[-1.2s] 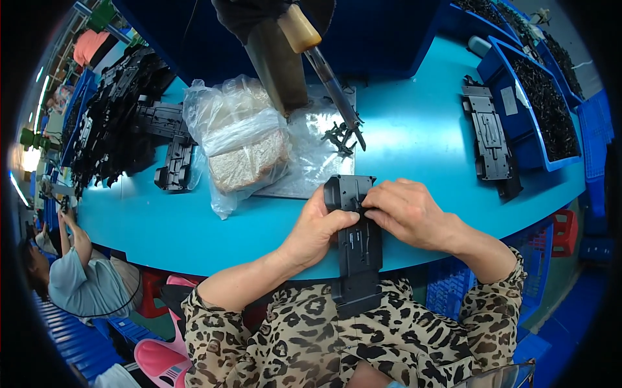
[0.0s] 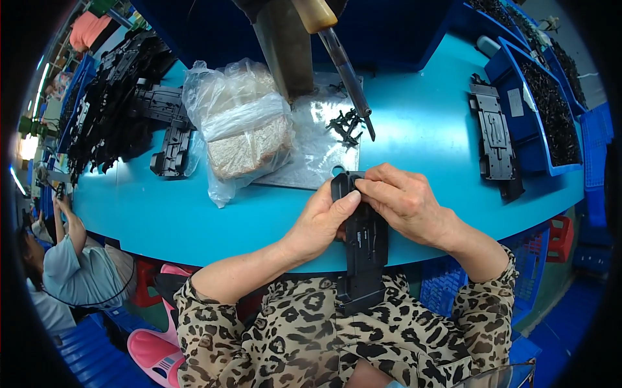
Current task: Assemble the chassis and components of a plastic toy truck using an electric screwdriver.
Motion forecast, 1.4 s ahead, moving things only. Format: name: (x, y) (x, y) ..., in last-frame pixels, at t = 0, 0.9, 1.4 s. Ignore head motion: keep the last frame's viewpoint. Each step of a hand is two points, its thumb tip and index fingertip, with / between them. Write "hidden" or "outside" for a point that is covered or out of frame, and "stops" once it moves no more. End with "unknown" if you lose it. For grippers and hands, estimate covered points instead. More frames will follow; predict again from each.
right hand: (369, 199)/(366, 185) (384, 202)/(379, 179) (384, 207)/(381, 187)

